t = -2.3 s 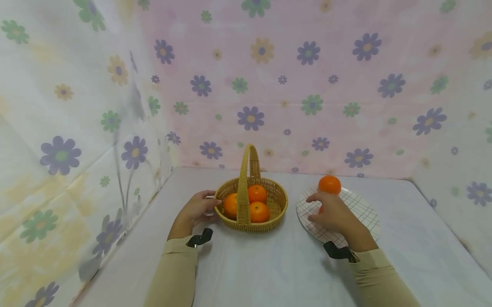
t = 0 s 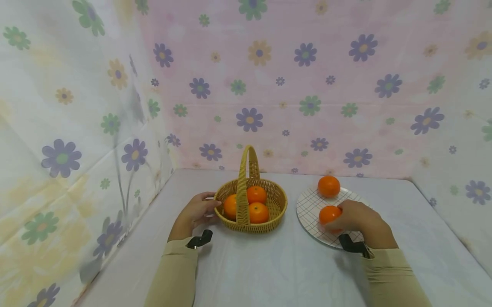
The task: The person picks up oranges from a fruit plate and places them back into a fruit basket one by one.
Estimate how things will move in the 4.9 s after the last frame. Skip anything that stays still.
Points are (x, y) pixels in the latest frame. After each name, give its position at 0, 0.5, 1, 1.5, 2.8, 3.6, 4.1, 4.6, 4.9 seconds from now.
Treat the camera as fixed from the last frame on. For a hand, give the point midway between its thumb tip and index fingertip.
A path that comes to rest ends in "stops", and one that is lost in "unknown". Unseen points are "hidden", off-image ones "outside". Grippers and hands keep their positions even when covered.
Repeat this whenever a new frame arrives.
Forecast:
orange: (331, 217) (324, 210) (317, 207) (305, 206) (278, 200) (272, 202) (272, 203) (270, 206) (268, 207)
right hand: (325, 223) (317, 216) (310, 212) (299, 212) (272, 202) (267, 205) stops

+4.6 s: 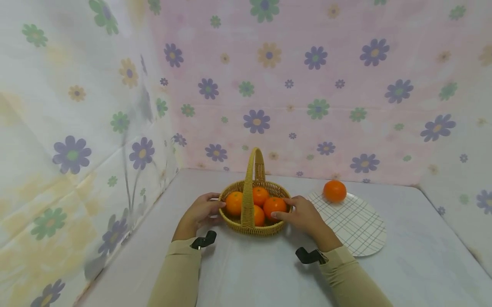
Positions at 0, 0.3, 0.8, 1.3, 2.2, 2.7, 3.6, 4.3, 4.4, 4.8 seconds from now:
orange: (334, 191) (334, 191) (334, 191) (334, 191) (334, 191) (334, 191) (328, 188) (305, 184) (304, 184) (298, 183)
right hand: (272, 207) (272, 207) (276, 206) (289, 198) (329, 175) (329, 186) (323, 181) (299, 177) (297, 177) (288, 179)

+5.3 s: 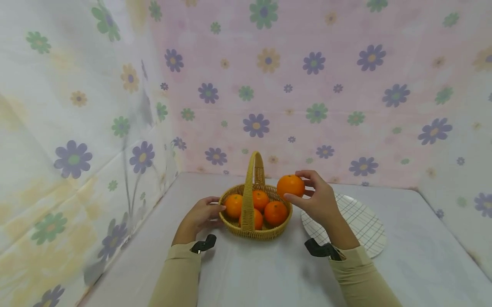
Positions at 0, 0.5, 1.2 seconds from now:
orange: (291, 188) (274, 198) (266, 200)
right hand: (284, 185) (268, 197) (259, 201)

